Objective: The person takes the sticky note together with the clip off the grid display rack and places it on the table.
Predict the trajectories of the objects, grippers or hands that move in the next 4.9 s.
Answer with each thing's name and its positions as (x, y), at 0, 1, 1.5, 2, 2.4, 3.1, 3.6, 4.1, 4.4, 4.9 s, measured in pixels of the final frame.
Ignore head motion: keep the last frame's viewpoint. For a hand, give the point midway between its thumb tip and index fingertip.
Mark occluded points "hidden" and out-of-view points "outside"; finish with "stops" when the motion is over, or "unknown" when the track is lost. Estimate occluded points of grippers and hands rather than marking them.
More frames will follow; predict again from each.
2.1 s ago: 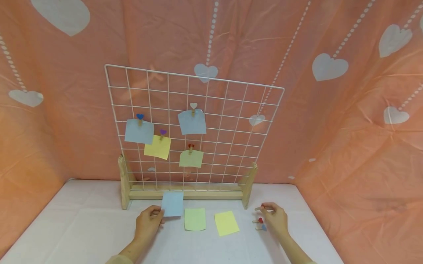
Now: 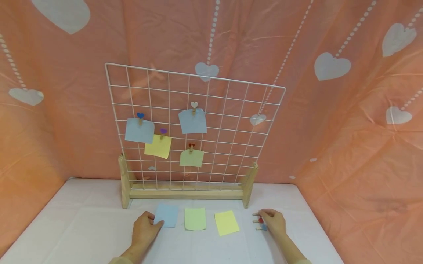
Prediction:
left hand: (156, 222) (156, 206) (159, 199) (163, 192) (168, 186) (172, 175) (176, 168) (178, 165) stops
right hand: (259, 212) (244, 196) (232, 186) (219, 176) (208, 168) (197, 157) (191, 152) (188, 150) stops

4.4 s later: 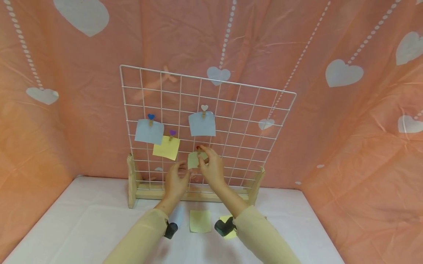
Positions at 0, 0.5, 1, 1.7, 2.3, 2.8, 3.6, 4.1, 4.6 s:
green sticky note: (194, 160) (196, 160) (196, 162) (193, 171) (186, 177) (180, 183) (170, 192) (164, 195) (157, 202)
wooden clip with red heart: (198, 150) (198, 150) (201, 152) (217, 155) (226, 169) (236, 177) (250, 190) (258, 197) (264, 206)
left hand: (186, 165) (188, 165) (187, 166) (180, 174) (172, 182) (166, 187) (156, 195) (149, 199) (142, 206)
right hand: (196, 151) (196, 150) (197, 151) (212, 156) (222, 169) (232, 179) (247, 192) (256, 198) (263, 206)

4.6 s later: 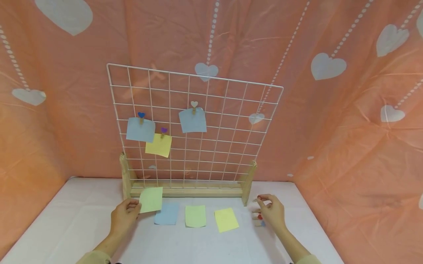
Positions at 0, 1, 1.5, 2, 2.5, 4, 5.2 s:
green sticky note: (151, 199) (144, 208) (140, 215) (140, 216) (140, 216) (140, 217) hidden
wooden clip with red heart: (257, 199) (267, 213) (271, 217) stops
left hand: (137, 204) (130, 212) (126, 217) (127, 218) (126, 218) (146, 174) (173, 142)
right hand: (256, 199) (270, 211) (274, 217) (274, 218) (275, 217) (235, 161) (203, 110)

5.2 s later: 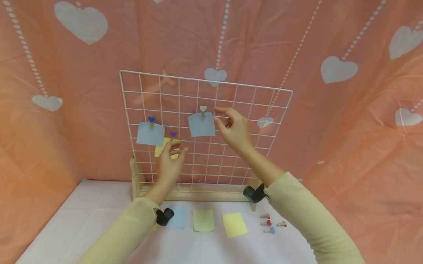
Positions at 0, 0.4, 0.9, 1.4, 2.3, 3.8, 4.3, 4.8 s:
blue sticky note: (202, 125) (202, 125) (202, 125) (200, 125) (198, 127) (194, 143) (190, 150) (189, 160)
wooden clip with white heart: (203, 111) (203, 111) (203, 111) (203, 111) (208, 108) (226, 131) (232, 138) (239, 147)
left hand: (182, 146) (187, 137) (191, 135) (192, 134) (186, 135) (182, 151) (177, 158) (176, 167)
right hand: (211, 114) (205, 106) (198, 106) (198, 107) (206, 104) (226, 130) (233, 137) (240, 146)

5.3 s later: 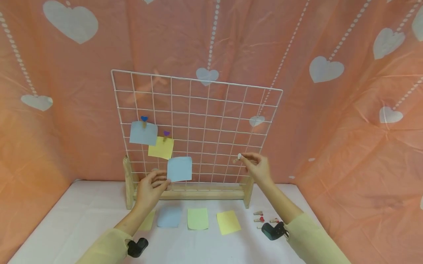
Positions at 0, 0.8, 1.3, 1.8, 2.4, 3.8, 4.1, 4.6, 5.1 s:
blue sticky note: (180, 169) (164, 185) (157, 194) (146, 204) (131, 217) hidden hidden (119, 243) (114, 244)
wooden clip with white heart: (238, 158) (247, 177) (255, 188) (263, 199) (272, 212) (275, 228) (274, 229) stops
left hand: (166, 177) (150, 192) (143, 203) (132, 214) (117, 227) unknown
right hand: (238, 157) (247, 176) (256, 188) (263, 198) (273, 209) (279, 227) stops

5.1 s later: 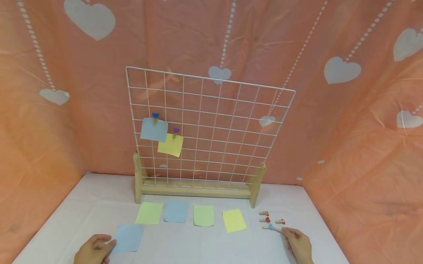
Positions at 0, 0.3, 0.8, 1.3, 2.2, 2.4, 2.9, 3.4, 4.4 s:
left hand: (111, 240) (109, 235) (119, 218) (128, 203) (143, 187) (144, 182) (153, 169) (158, 157) (158, 150)
right hand: (283, 230) (281, 225) (264, 204) (246, 191) (221, 173) (215, 168) (202, 156) (189, 145) (173, 131)

